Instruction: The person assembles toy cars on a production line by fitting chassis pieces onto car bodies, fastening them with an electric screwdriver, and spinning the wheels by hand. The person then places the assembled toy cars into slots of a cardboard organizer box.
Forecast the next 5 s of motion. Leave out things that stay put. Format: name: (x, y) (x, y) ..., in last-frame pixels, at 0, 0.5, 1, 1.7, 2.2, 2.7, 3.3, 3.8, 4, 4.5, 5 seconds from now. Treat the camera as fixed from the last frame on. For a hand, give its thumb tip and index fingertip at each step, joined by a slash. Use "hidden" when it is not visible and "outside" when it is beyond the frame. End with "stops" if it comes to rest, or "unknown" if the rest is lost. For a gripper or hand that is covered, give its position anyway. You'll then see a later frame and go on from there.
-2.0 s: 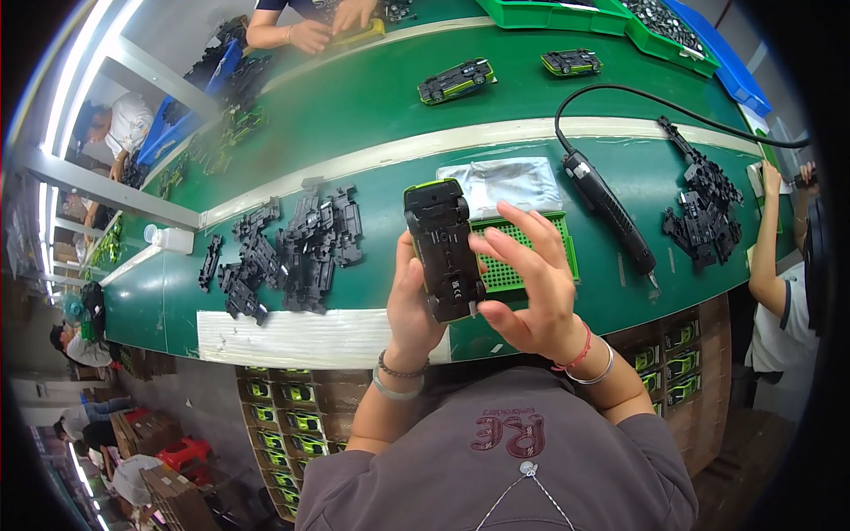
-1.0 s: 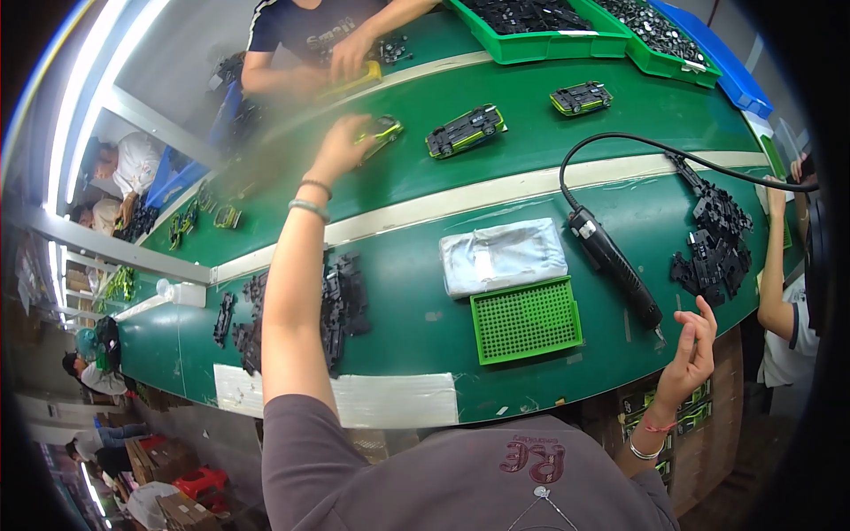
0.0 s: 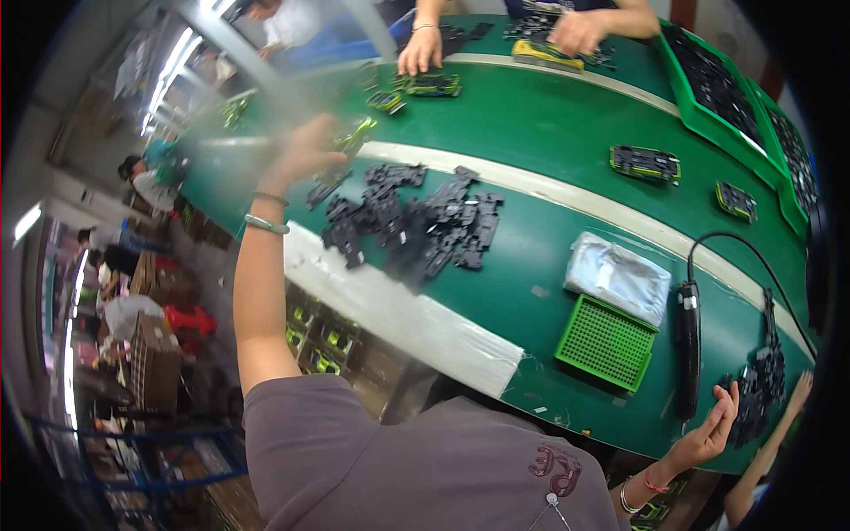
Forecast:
lime green toy car: (348, 143) (439, 191) (547, 244) (574, 289) (582, 292) (595, 303) (602, 317) (602, 304) (583, 273) (439, 117) (439, 127)
left hand: (339, 158)/(335, 128) (416, 180)/(437, 155) (522, 239)/(539, 200) (549, 282)/(568, 243) (552, 289)/(572, 248) (559, 304)/(580, 257) (567, 323)/(587, 277) (573, 303)/(591, 258) (557, 278)/(571, 232) (424, 133)/(438, 110) (424, 133)/(440, 117)
right hand: (725, 405)/(720, 389) (687, 385)/(689, 369) (590, 317)/(619, 268) (596, 307)/(618, 269) (605, 303)/(623, 274) (609, 298)/(626, 279) (618, 305)/(628, 297) (620, 296)/(628, 280) (667, 311)/(667, 298) (711, 341)/(700, 346) (624, 170)/(610, 128)

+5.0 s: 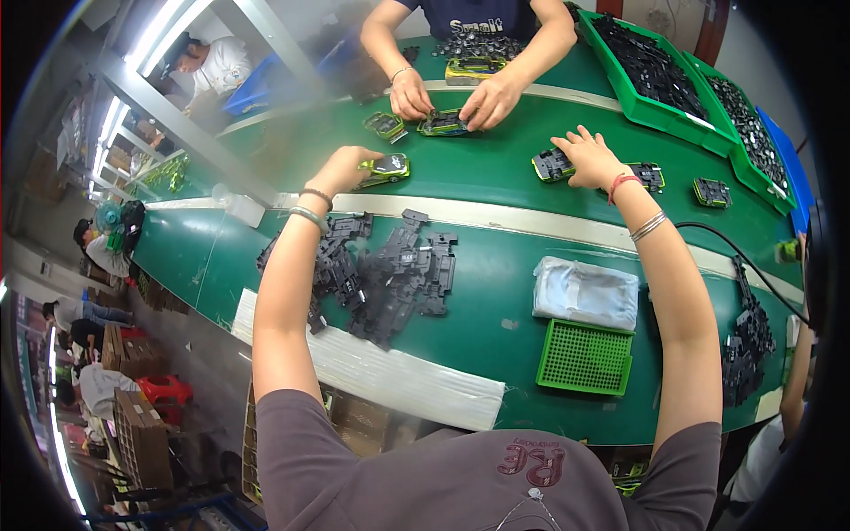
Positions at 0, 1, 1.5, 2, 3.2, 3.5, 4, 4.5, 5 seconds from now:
lime green toy car: (382, 167) (337, 151) (256, 278) (247, 293) (245, 275) (236, 290) (244, 288) stops
lime green toy car: (560, 163) (661, 343) (588, 357) (610, 385) (601, 392) (624, 349) (591, 306) (630, 313) (630, 307)
black electric screwdriver: (668, 338) (668, 338) (668, 338) (668, 338) (668, 338) (668, 338) (668, 338) (668, 338) (722, 327)
left hand: (367, 173)/(381, 154) (319, 179)/(326, 151) (254, 301)/(244, 273) (253, 292)/(234, 285) (258, 273)/(240, 262) (240, 286)/(226, 275) (318, 253)/(307, 228) (583, 310)/(608, 284) (584, 310)/(612, 291)
right hand: (576, 177)/(557, 137) (677, 336)/(674, 284) (642, 324)/(626, 272) (650, 361)/(645, 310) (647, 371)/(645, 314) (635, 342)/(639, 287) (586, 309)/(590, 261) (662, 320)/(687, 296) (697, 345)/(711, 320)

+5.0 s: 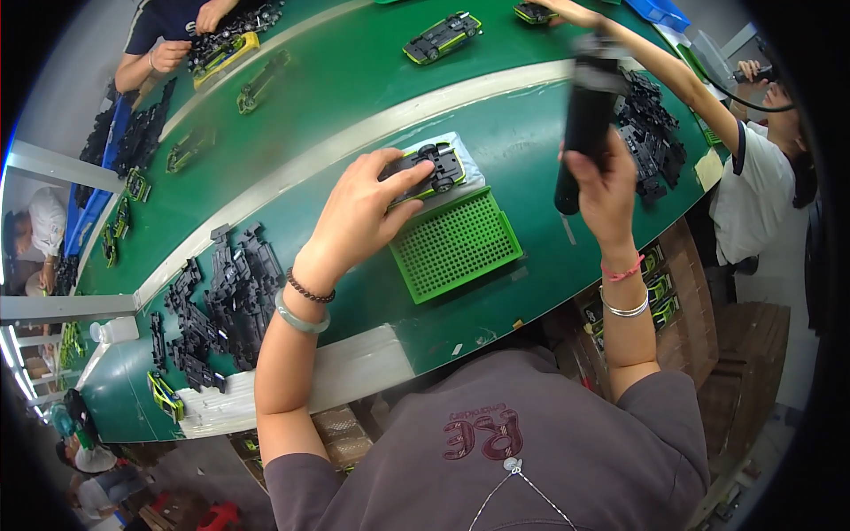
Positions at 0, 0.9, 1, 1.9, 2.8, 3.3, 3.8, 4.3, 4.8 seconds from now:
black electric screwdriver: (588, 122) (655, 212) (649, 204) (617, 203) (532, 52) (467, 53) (479, 56) (627, 188) (612, 185)
right hand: (569, 158)/(572, 124) (680, 293)/(583, 189) (676, 284)/(575, 190) (634, 259)/(535, 198) (589, 113)/(458, 90) (506, 70)/(436, 106) (540, 58)/(453, 90) (662, 253)/(547, 191) (638, 243)/(531, 195)

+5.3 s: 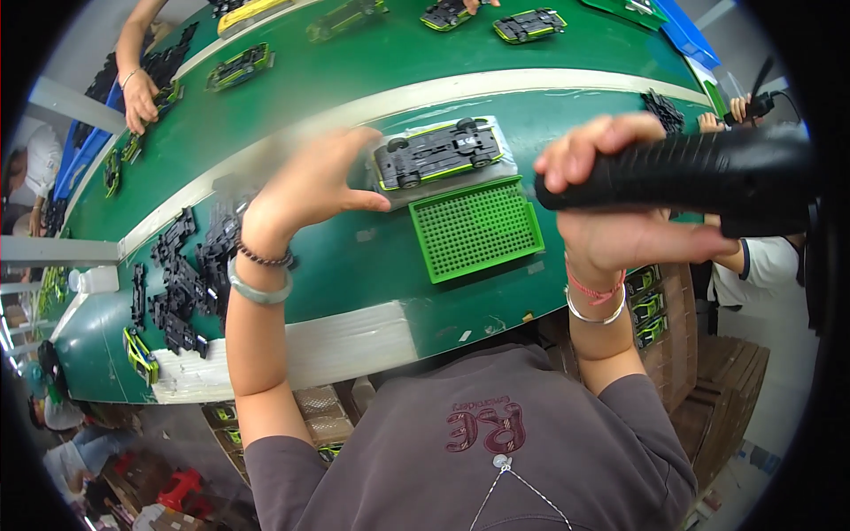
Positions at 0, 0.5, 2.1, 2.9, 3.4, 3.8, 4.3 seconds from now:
lime green toy car: (438, 153) (432, 160) (221, 114) (306, 87) (235, 453) (331, 436) hidden
black electric screwdriver: (677, 175) (424, 37) (638, 149) (629, 142) (623, 133) (631, 142) (641, 155)
left hand: (385, 199)/(382, 130) (393, 197)/(389, 146) (229, 104)/(221, 72) (293, 101)/(302, 79) (242, 460)/(226, 461) (326, 426)/(318, 441) (235, 228)/(226, 230)
right hand: (718, 274)/(595, 134) (478, 92)/(363, 100) (660, 188)/(590, 147) (656, 176)/(593, 137) (661, 154)/(591, 116) (659, 173)/(594, 132) (652, 196)/(593, 153)

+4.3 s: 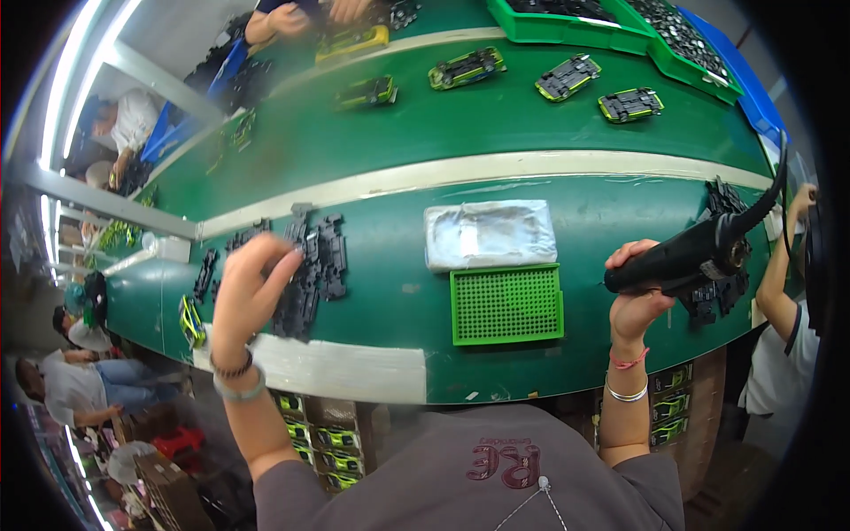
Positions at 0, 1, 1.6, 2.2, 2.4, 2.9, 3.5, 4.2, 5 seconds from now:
lime green toy car body: (466, 68) (485, 138) (488, 230) (474, 229) (474, 229) (474, 229) (485, 227) stops
black electric screwdriver: (677, 259) (673, 247) (676, 251) (675, 250) (673, 253) (670, 253) (666, 255) (668, 255) (613, 233)
black plastic chassis piece: hidden hidden hidden (296, 251) (294, 239) (324, 199) (485, 225) (486, 228) (492, 227)
left hand: (296, 258)/(288, 257) (471, 167)/(460, 123) (476, 252)/(470, 214) (289, 269)/(284, 238) (293, 264)/(281, 231) (330, 233)/(318, 192) (475, 248)/(484, 217) (476, 259)/(490, 226) (478, 256)/(498, 229)
right hand: (675, 306)/(634, 248) (673, 291)/(622, 244) (679, 300)/(641, 236) (675, 297)/(636, 237) (674, 299)/(635, 238) (661, 304)/(627, 240) (654, 310)/(618, 245) (653, 312)/(618, 245) (624, 322)/(526, 237)

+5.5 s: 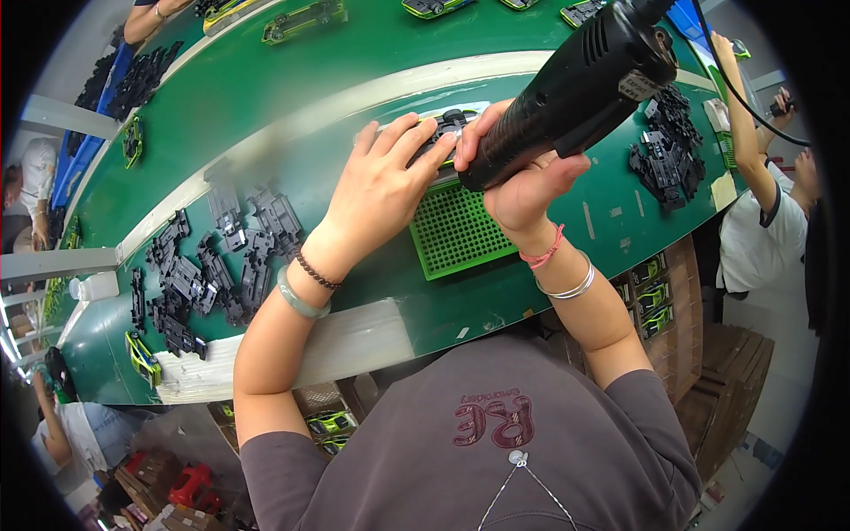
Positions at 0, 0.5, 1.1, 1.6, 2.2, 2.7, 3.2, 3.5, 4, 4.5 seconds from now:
black electric screwdriver: (567, 102) (548, 90) (634, 53) (562, 33) (529, 30) (611, 105) (572, 107) (565, 107) (604, 60) (409, 21)
black plastic chassis piece: (430, 138) (428, 136) (438, 138) (438, 136) (438, 140) (432, 132) (428, 134) (429, 133) (419, 144) (414, 154)
left hand: (431, 173)/(449, 139) (424, 172)/(445, 141) (436, 171)/(458, 137) (432, 171)/(460, 136) (430, 174)/(456, 141) (432, 169)/(458, 136) (430, 170)/(458, 138) (427, 171)/(458, 139) (369, 202)/(357, 132) (380, 189)/(375, 132)
right hand: (604, 176)/(478, 129) (569, 166)/(458, 133) (699, 111)/(543, 37) (621, 79)/(491, 57) (568, 49)/(472, 75) (668, 198)/(514, 125) (611, 174)/(483, 132) (594, 180)/(475, 138) (688, 162)/(489, 60) (472, 69)/(349, 94)

